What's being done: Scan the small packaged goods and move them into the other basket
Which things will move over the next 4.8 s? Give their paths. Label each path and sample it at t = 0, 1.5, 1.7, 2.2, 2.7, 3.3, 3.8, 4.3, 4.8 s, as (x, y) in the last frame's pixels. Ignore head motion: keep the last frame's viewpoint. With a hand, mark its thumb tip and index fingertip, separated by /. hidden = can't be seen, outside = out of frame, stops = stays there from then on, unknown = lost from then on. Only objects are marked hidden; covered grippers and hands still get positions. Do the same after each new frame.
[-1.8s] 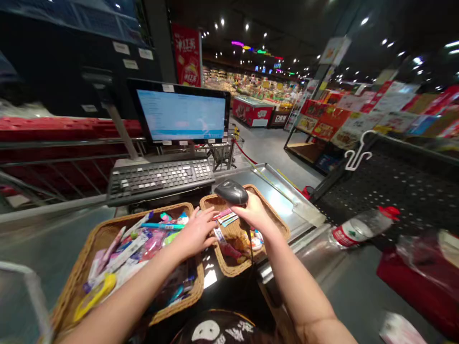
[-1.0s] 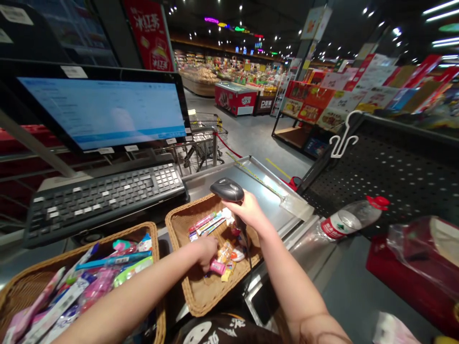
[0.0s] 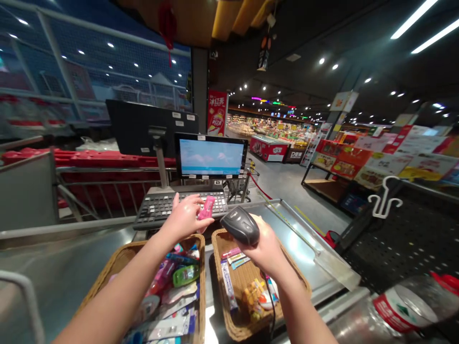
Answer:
black handheld barcode scanner: (241, 226) (214, 241) (210, 244) (202, 252) (200, 259) (247, 244) (283, 237) (294, 233) (294, 232)
small pink candy pack: (207, 207) (188, 214) (184, 218) (174, 247) (173, 288) (187, 331) stops
orange gummy skewer pack: (252, 292) (252, 292) (252, 292) (252, 292) (252, 292) (252, 292) (252, 292) (252, 292) (256, 275)
left hand: (213, 219)/(202, 221) (190, 226)/(180, 224) (186, 232)/(176, 230) (172, 263)/(166, 257) (169, 311)/(160, 312) (195, 307)/(193, 302) (250, 308)/(258, 277) (255, 294)/(258, 284) (251, 278)/(256, 265)
right hand: (239, 240)/(236, 219) (211, 256)/(208, 233) (208, 261)/(204, 238) (201, 269)/(197, 246) (197, 276)/(195, 261) (240, 257)/(243, 249) (278, 247)/(279, 241) (289, 242)/(289, 235) (289, 240)/(289, 235)

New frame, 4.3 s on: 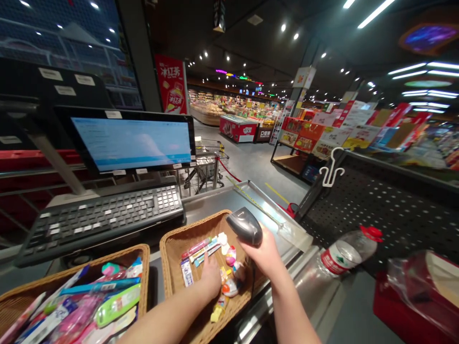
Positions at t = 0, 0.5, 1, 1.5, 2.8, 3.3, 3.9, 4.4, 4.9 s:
black handheld barcode scanner: (245, 226) (246, 224) (235, 225) (213, 228) (102, 257) (91, 269) (59, 300) (37, 319) (166, 266)
orange gummy skewer pack: (224, 274) (222, 266) (209, 233) (174, 208) (116, 200) (109, 205) (68, 257) (43, 314) (13, 335)
left hand: (219, 288)/(223, 276) (213, 275)/(219, 258) (192, 246)/(198, 230) (142, 227)/(147, 210) (61, 233)/(59, 208) (49, 242)/(46, 215) outside outside (80, 314)/(81, 289)
right hand: (240, 239)/(240, 230) (240, 235)/(241, 229) (229, 236)/(230, 227) (206, 245)/(209, 236) (93, 283)/(95, 267) (77, 298)/(87, 274) (45, 330)/(55, 312) outside/(35, 338) (152, 292)/(164, 281)

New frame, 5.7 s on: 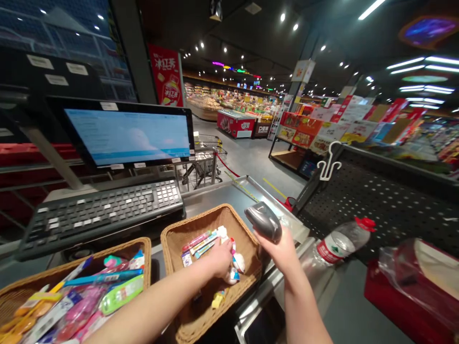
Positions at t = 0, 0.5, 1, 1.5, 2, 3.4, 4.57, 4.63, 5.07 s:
black handheld barcode scanner: (264, 222) (270, 219) (264, 221) (231, 221) (162, 243) (110, 277) (87, 292) (93, 290) (207, 238)
white egg-shaped candy: (232, 275) (239, 263) (221, 234) (172, 206) (98, 201) (58, 225) (85, 336) (85, 338) hidden
left hand: (230, 283)/(231, 260) (240, 263)/(243, 264) (214, 228)/(214, 234) (151, 206)/(154, 212) (48, 205)/(62, 214) outside/(11, 245) (43, 342)/outside outside (131, 285)/(135, 277)
right hand: (255, 232)/(258, 224) (261, 227)/(263, 223) (256, 229)/(258, 222) (224, 235)/(226, 222) (166, 267)/(153, 233) (123, 302)/(93, 269) (96, 313)/(74, 297) (99, 311)/(81, 292) (197, 256)/(203, 239)

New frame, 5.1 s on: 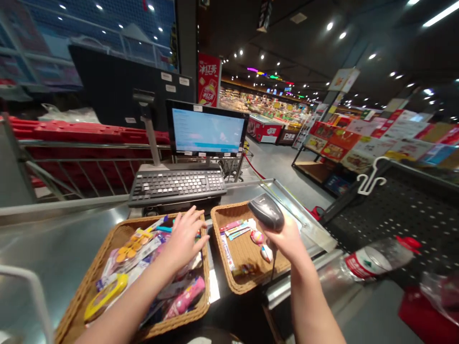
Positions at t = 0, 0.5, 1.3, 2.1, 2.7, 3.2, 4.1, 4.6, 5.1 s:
black handheld barcode scanner: (267, 212) (310, 216) (310, 214) (270, 198) (231, 197) (230, 203) (220, 214) (207, 226) (200, 238)
white egg-shaped candy: (267, 252) (267, 252) (264, 248) (229, 183) (198, 167) (193, 166) (175, 188) (159, 218) (159, 247)
left hand: (206, 235)/(206, 231) (267, 237)/(266, 237) (264, 237)/(265, 237) (219, 175)/(218, 181) (186, 158)/(189, 165) (182, 157)/(185, 165) (164, 182)/(167, 188) (147, 212)/(151, 219) (148, 238)/(151, 246)
right hand: (260, 223)/(262, 214) (304, 223)/(305, 216) (306, 220)/(305, 214) (268, 208)/(266, 196) (231, 210)/(226, 189) (229, 216)/(223, 195) (221, 227)/(215, 210) (206, 239)/(200, 220) (198, 253)/(195, 240)

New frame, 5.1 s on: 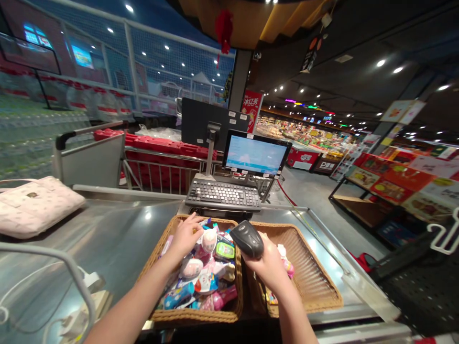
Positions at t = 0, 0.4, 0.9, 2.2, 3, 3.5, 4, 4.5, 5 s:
black handheld barcode scanner: (247, 240) (270, 243) (341, 256) (360, 258) (325, 242) (289, 230) (269, 232) (257, 235) (246, 238)
white egg-shaped candy: (209, 240) (211, 259) hidden hidden hidden (209, 260) stops
small yellow candy pack: (271, 298) (271, 298) (271, 298) (285, 262) (285, 208) (262, 192) (244, 191) (223, 208) (199, 235)
left hand: (202, 230)/(202, 238) (207, 242)/(208, 245) (268, 238)/(268, 236) (280, 257)/(280, 260) (276, 206)/(268, 211) (252, 193)/(245, 199) (233, 191)/(227, 199) (212, 207)/(208, 215) (190, 235)/(187, 245)
right hand: (246, 251)/(243, 240) (266, 254)/(266, 248) (332, 262)/(333, 259) (354, 262)/(353, 260) (320, 251)/(319, 231) (289, 242)/(284, 219) (273, 249)/(263, 223) (258, 249)/(250, 229) (246, 250)/(241, 230)

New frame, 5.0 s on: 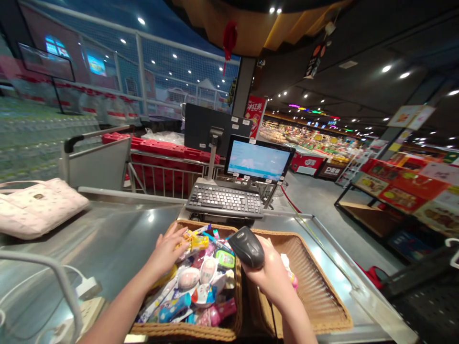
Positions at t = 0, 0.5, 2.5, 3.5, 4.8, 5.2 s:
black handheld barcode scanner: (247, 248) (267, 251) (352, 257) (322, 256) (320, 254) (314, 240)
small yellow candy pack: (199, 243) (192, 254) hidden (197, 253) hidden hidden
long white and blue candy stick pack: hidden hidden hidden (259, 242) (269, 230) (273, 202)
left hand: (189, 242)/(186, 252) (184, 255)/(183, 258) (292, 274)/(289, 278) (246, 244)/(245, 250) (256, 228)/(256, 227) (260, 200)/(260, 197)
right hand: (246, 262)/(242, 239) (263, 262)/(263, 252) (346, 261)/(344, 252) (317, 262)/(314, 251) (316, 264)/(314, 252) (310, 250)/(310, 237)

